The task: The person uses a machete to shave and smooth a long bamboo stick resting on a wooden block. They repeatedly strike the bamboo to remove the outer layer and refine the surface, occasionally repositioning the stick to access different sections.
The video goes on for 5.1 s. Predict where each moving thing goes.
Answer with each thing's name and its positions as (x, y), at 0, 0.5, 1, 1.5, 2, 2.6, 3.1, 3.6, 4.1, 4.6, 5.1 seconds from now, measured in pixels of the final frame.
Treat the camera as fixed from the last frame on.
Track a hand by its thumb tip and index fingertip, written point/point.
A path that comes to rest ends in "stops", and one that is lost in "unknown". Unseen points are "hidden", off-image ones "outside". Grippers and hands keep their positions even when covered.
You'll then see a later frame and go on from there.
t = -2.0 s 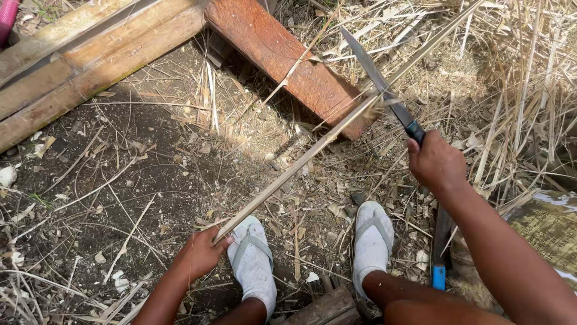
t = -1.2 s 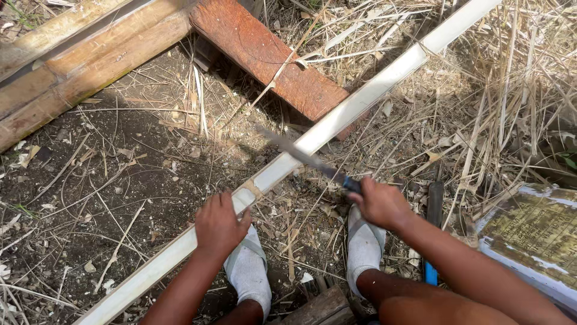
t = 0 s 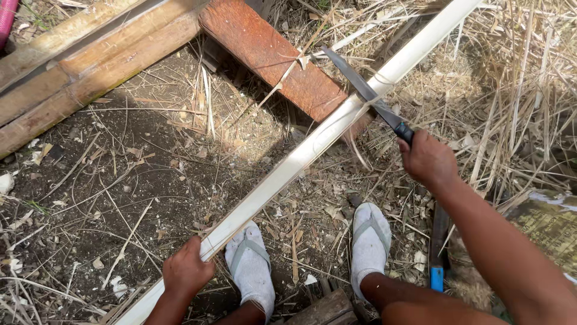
long bamboo strip: (299, 159) (299, 163) (299, 168) (310, 160) (301, 158) (299, 158) (295, 158) (286, 160) (285, 167) (265, 184) (243, 195)
machete with black and teal handle: (372, 99) (405, 81) (348, 119) (306, 174) (367, 125) (452, 82) (284, 210) (345, 124) (291, 194) (402, 98) (417, 122)
left hand: (203, 265)/(197, 253) (182, 283)/(168, 267) (214, 253)/(204, 242) (207, 262)/(197, 254) (174, 284)/(164, 284) (165, 285)/(155, 285) (235, 236)/(225, 225) (196, 263)/(187, 256) (213, 236)/(210, 225) (193, 253)/(189, 242) (193, 254)/(182, 241)
right hand: (400, 142)/(417, 148) (422, 126)/(437, 141) (369, 164)/(387, 170) (343, 197)/(361, 194) (410, 148)/(428, 154) (464, 133)/(485, 143) (336, 215)/(350, 203) (387, 155)/(405, 157) (346, 209)/(364, 201) (421, 140)/(439, 151) (430, 163)/(450, 167)

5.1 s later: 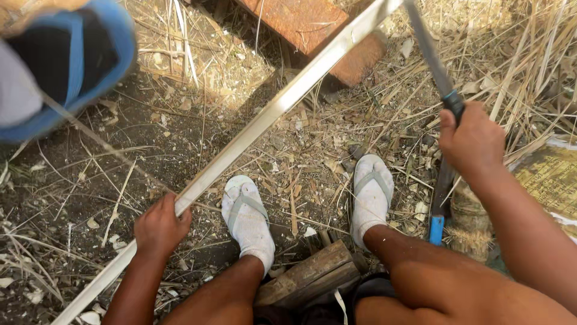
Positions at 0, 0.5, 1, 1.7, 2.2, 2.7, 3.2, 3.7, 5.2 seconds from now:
long bamboo strip: (234, 149) (225, 147) (229, 145) (226, 151) (238, 137) (218, 128) (236, 122) (218, 134) (298, 124)
machete with black and teal handle: (433, 61) (353, 108) (352, 108) (351, 104) (351, 104) (387, 59) (389, 59) (387, 59) (318, 143)
left hand: (184, 211)/(172, 198) (218, 191)/(193, 153) (223, 160)/(219, 139) (184, 198)/(184, 166) (247, 177)/(254, 155) (221, 161)/(200, 133) (246, 193)/(234, 155) (282, 223)/(289, 201) (241, 205)/(231, 188)
right hand: (442, 112)/(464, 116) (393, 155)/(405, 135) (388, 151)/(402, 133) (392, 146)/(407, 131) (388, 146)/(403, 130) (413, 110)/(437, 99) (412, 113)/(430, 109) (411, 112)/(432, 105) (365, 159)/(383, 153)

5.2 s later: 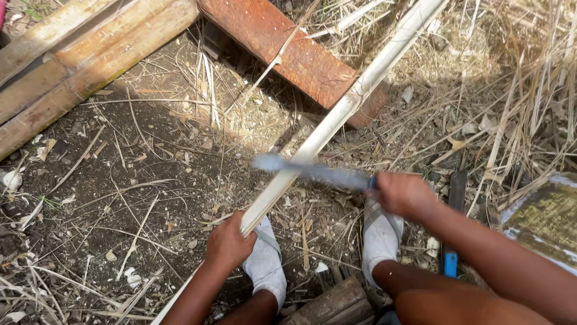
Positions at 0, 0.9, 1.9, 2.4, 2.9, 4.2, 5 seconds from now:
long bamboo strip: (304, 156) (302, 152) (302, 149) (293, 145) (299, 149) (318, 144) (317, 141)
machete with black and teal handle: (323, 173) (462, 42) (393, 76) (414, 70) (352, 115) (356, 98) (546, 37)
left hand: (251, 233)/(242, 217) (214, 266)/(206, 252) (223, 256)/(223, 248) (221, 242)/(196, 214) (245, 220)/(230, 207) (237, 235)/(223, 227) (210, 254)/(198, 243)
right hand: (368, 188)/(385, 181) (473, 88)/(491, 99) (408, 114)/(428, 124) (429, 116)/(448, 124) (378, 153)/(396, 158) (387, 137)/(407, 140) (520, 96)/(532, 108)

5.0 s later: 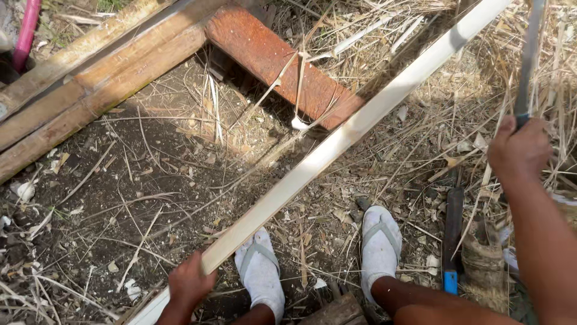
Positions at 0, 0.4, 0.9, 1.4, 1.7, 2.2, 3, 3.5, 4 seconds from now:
long bamboo strip: (319, 159) (310, 164) (317, 162) (310, 162) (314, 162) (302, 165) (303, 167) (322, 165) (315, 166)
machete with black and teal handle: (528, 63) (342, 140) (315, 182) (307, 184) (326, 145) (406, 96) (344, 145) (318, 186) (332, 182)
left hand: (212, 268)/(202, 258) (240, 246)/(226, 232) (227, 256)/(213, 248) (248, 233)/(233, 225) (233, 249)/(219, 241) (204, 270)/(191, 264) (234, 245)/(220, 242) (233, 252)/(221, 251) (236, 241)/(231, 232)
right hand: (510, 116)/(522, 128) (374, 172)/(391, 174) (357, 199)/(373, 187) (351, 188)/(367, 183) (359, 171)/(376, 167) (433, 125)/(451, 132) (380, 180)/(391, 178) (366, 194)/(383, 190) (366, 207)/(382, 208)

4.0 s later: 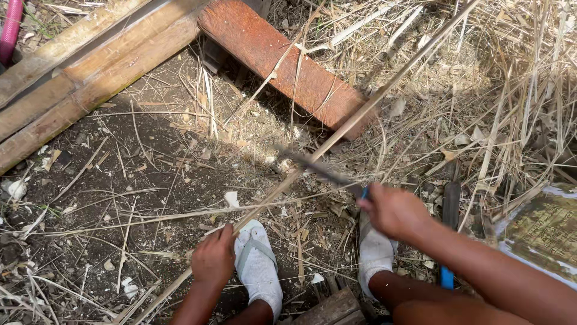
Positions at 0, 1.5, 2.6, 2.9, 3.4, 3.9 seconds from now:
long bamboo strip: (311, 161) (310, 155) (299, 159) (302, 167) (291, 173) (280, 190)
machete with black and teal handle: (328, 176) (317, 201) (397, 80) (391, 107) (388, 98) (345, 132)
left hand: (232, 237)/(228, 229) (230, 246)/(222, 232) (196, 270)/(192, 266) (188, 279)/(172, 272) (235, 235)/(221, 223) (223, 250)/(211, 244)
right hand: (363, 201)/(379, 202) (365, 204)/(385, 198) (418, 130)/(436, 134) (411, 149)/(431, 154) (405, 143)/(421, 152) (381, 159)/(398, 159)

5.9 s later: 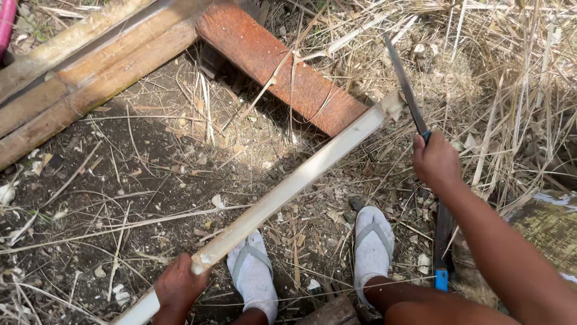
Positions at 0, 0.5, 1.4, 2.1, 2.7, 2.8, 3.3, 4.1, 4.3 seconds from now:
long bamboo strip: (266, 208) (277, 182) (272, 190) (282, 189) (254, 199) (256, 195) (252, 210) (246, 214) (236, 220)
machete with black and teal handle: (408, 95) (286, 202) (478, 51) (375, 118) (421, 77) (382, 99) (400, 82) (412, 76) (308, 200)
left hand: (206, 263)/(189, 261) (233, 229)/(218, 225) (226, 243)/(210, 223) (233, 235)/(227, 225) (219, 241)/(211, 235) (234, 236)/(220, 227) (229, 243)/(213, 236) (228, 242)/(213, 235) (230, 242)/(215, 231)
right hand: (418, 138)/(430, 146) (330, 218)/(344, 205) (474, 90)/(485, 108) (403, 154)/(415, 161) (439, 120)/(454, 131) (405, 137)/(421, 146) (416, 124)/(428, 134) (410, 125)/(421, 137) (352, 209)/(368, 199)

